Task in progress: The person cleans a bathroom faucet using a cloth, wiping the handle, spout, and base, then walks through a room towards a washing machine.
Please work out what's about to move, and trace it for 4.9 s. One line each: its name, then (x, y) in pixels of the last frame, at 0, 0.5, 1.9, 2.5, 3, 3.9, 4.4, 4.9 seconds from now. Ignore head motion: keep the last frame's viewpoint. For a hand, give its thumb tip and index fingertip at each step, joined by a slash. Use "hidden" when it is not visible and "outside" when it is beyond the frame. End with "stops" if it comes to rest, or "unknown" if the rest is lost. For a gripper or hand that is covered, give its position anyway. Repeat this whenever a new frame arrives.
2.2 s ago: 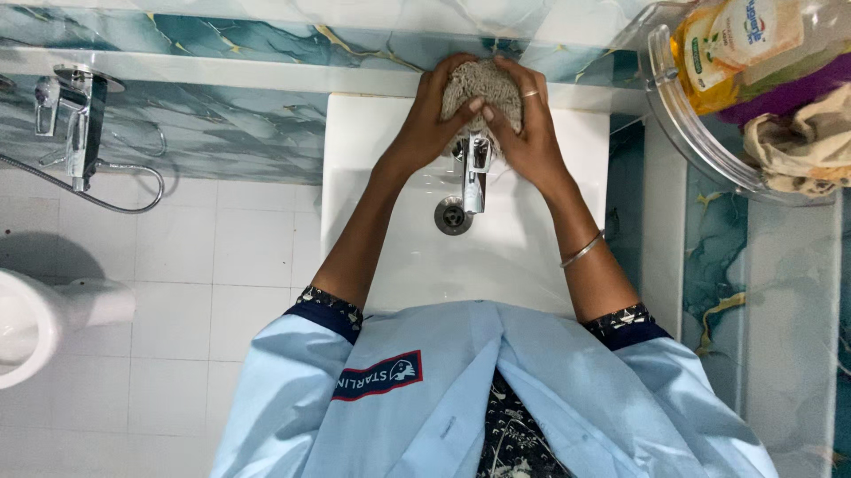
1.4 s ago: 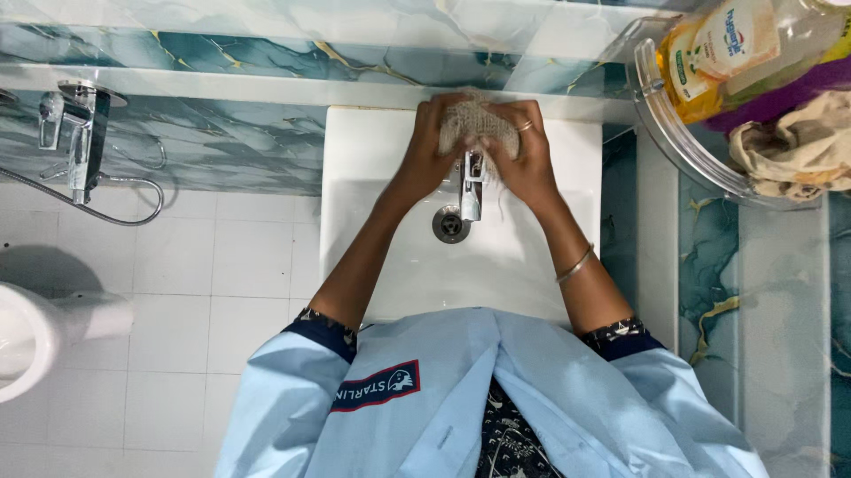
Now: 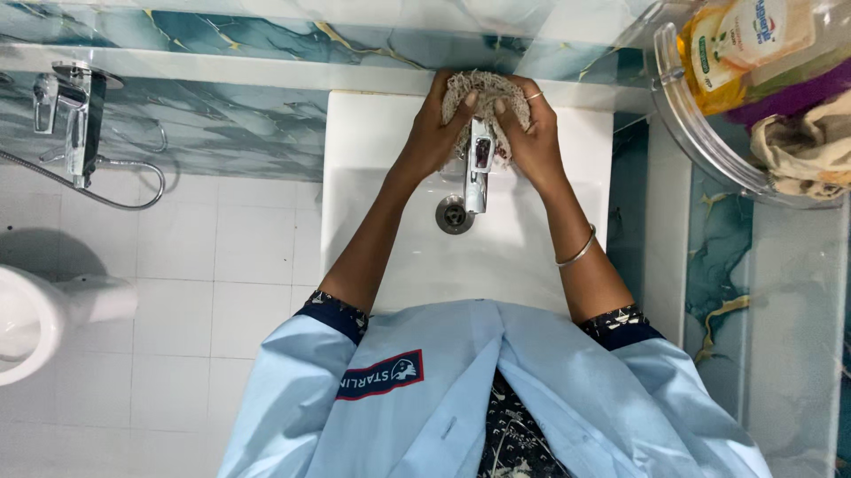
beige knitted cloth: (484, 98) (486, 108) (492, 138) (488, 120) (485, 131) (494, 126) (490, 176) (484, 153)
left hand: (472, 98)/(466, 78) (467, 97)/(443, 85) (480, 144)/(474, 109) (476, 130)/(470, 84) (475, 143)/(463, 97) (474, 156)/(464, 103) (477, 199)/(479, 130) (462, 164)/(458, 127)
right hand: (498, 106)/(497, 85) (508, 109)/(504, 96) (504, 151)/(513, 124) (496, 146)/(501, 99) (501, 151)/(504, 109) (516, 155)/(524, 99) (512, 190)/(495, 144) (504, 157)/(493, 123)

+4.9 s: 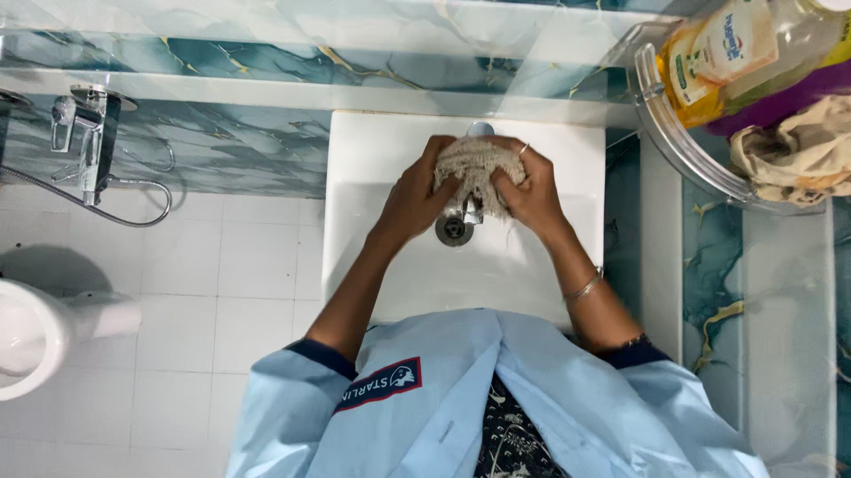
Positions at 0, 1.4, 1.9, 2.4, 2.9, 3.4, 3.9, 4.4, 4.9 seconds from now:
beige knitted cloth: (479, 167) (481, 147) (477, 176) (475, 207) (482, 225) (482, 218) (478, 181) (477, 167) (488, 145)
left hand: (458, 178)/(453, 143) (459, 161)/(454, 132) (456, 190)/(453, 159) (453, 213)/(450, 181) (458, 233)/(453, 189) (460, 229)/(452, 191) (455, 191)/(448, 160) (457, 185)/(447, 154) (469, 157)/(462, 116)
right hand: (498, 171)/(487, 139) (499, 158)/(489, 127) (495, 189)/(487, 156) (494, 220)/(495, 192) (500, 236)/(498, 203) (500, 227)/(497, 196) (495, 199)/(503, 168) (489, 184)/(496, 157) (507, 160)/(500, 119)

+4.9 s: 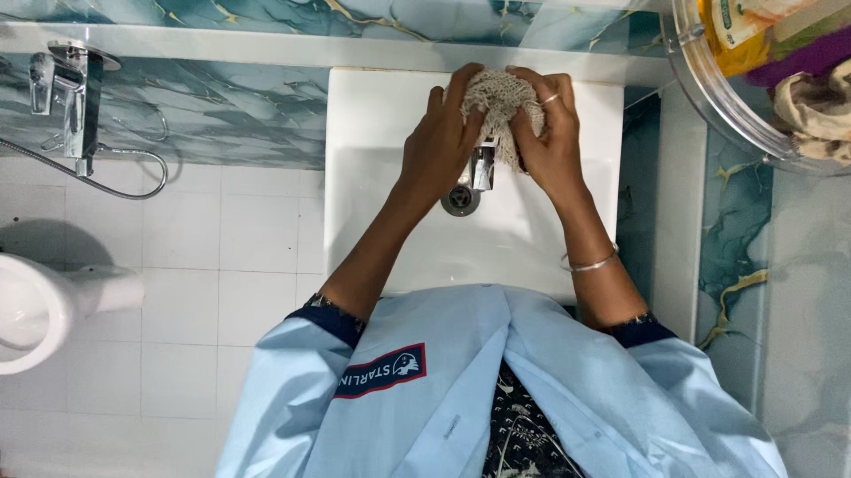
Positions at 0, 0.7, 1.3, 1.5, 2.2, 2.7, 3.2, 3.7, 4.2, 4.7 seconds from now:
beige knitted cloth: (501, 104) (493, 154) (495, 86) (496, 142) (497, 72) (487, 93) (499, 73) (502, 105) (498, 134) (491, 180)
left hand: (481, 117)/(473, 70) (471, 148)/(472, 111) (474, 89)/(475, 61) (471, 151)/(471, 105) (466, 78)/(455, 53) (461, 77)/(444, 75) (469, 71)/(453, 58) (473, 99)/(463, 79) (472, 141)/(467, 114) (461, 183)/(462, 150)
right hand: (521, 120)/(515, 73) (509, 164)/(503, 128) (515, 106)/(512, 67) (511, 153)/(508, 117) (514, 79)/(512, 58) (505, 86)/(496, 81) (515, 73)/(511, 55) (511, 106)/(515, 77) (510, 144)/(512, 116) (503, 183)/(504, 151)

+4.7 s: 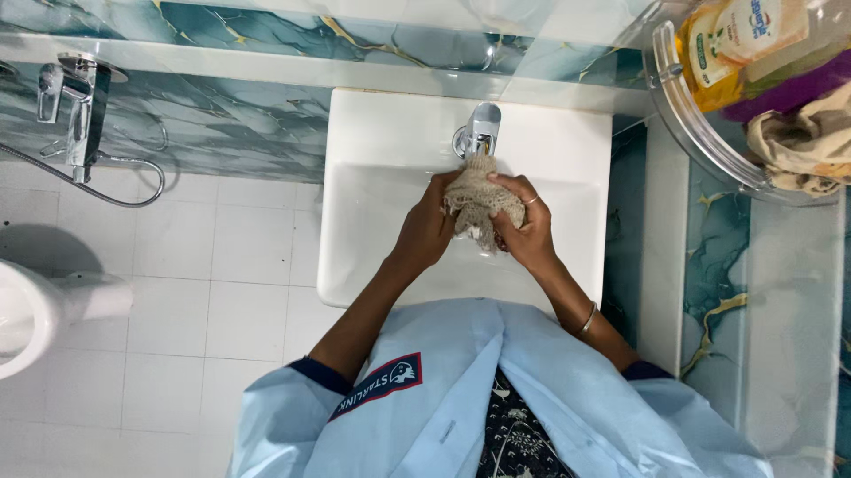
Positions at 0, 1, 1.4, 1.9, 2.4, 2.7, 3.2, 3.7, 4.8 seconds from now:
beige knitted cloth: (483, 200) (484, 185) (481, 199) (482, 174) (482, 160) (478, 209) (476, 198) (479, 201) (487, 117)
left hand: (455, 203)/(456, 172) (456, 186)/(455, 165) (459, 202)/(456, 171) (457, 170)/(456, 145) (456, 164)/(454, 134) (455, 212)/(452, 176) (452, 201)/(451, 165) (457, 194)/(454, 170) (480, 120)/(466, 83)
right hand: (494, 204)/(495, 174) (499, 190)/(501, 161) (496, 210)/(500, 177) (496, 183)/(504, 149) (498, 177)/(510, 140) (491, 220)/(503, 192) (490, 215)/(500, 186) (495, 205)/(503, 175) (495, 113)/(504, 86)

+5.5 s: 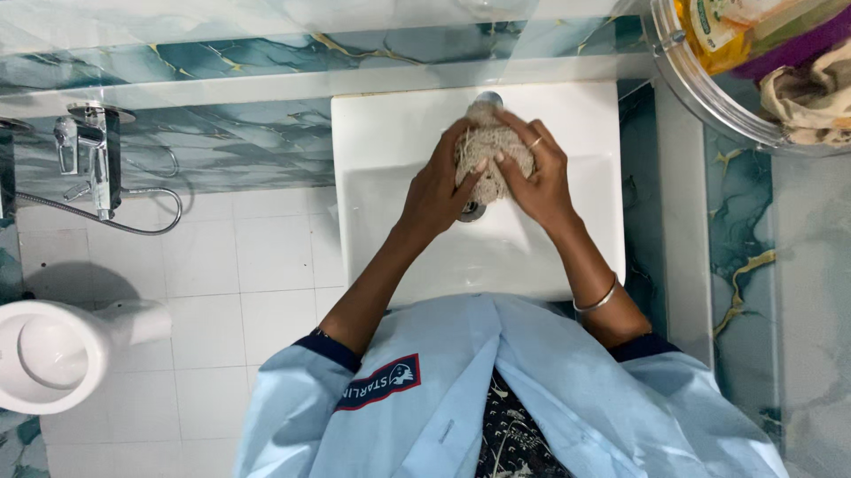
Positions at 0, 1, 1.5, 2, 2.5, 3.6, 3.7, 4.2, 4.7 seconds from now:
beige knitted cloth: (491, 155) (496, 117) (494, 145) (494, 153) (494, 129) (478, 111) (476, 111) (495, 105) (491, 91)
left hand: (482, 170)/(463, 120) (484, 140)/(462, 102) (480, 165)/(465, 122) (492, 148)/(469, 109) (491, 147)/(468, 98) (469, 84)/(454, 86) (471, 82)/(456, 80) (478, 118)/(464, 82) (477, 108)/(464, 71)
right hand: (500, 159)/(499, 116) (502, 118)/(503, 86) (500, 149)/(502, 117) (499, 150)/(505, 117) (501, 136)/(507, 105) (505, 86)/(492, 99) (502, 89)/(490, 99) (496, 114)/(506, 91) (496, 103)/(503, 83)

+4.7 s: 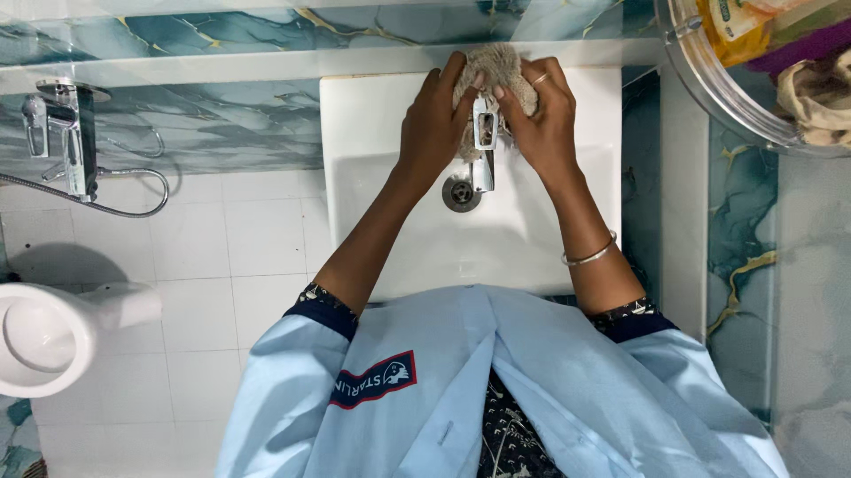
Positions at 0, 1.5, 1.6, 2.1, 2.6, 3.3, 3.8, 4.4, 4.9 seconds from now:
beige knitted cloth: (493, 80) (498, 153) (495, 129) (495, 100) (494, 109) (492, 193) (471, 243) (186, 355) outside
left hand: (478, 98)/(466, 57) (486, 171)/(479, 115) (486, 150)/(476, 98) (483, 121)/(470, 82) (480, 132)/(466, 83) (475, 206)/(468, 170) (456, 238)/(442, 216) (146, 358)/(205, 323) outside
right hand: (498, 94)/(507, 72) (504, 169)/(512, 141) (504, 137)/(511, 116) (502, 112)/(512, 90) (499, 130)/(512, 115) (502, 201)/(503, 177) (484, 237)/(480, 217) (143, 357)/(152, 317) outside

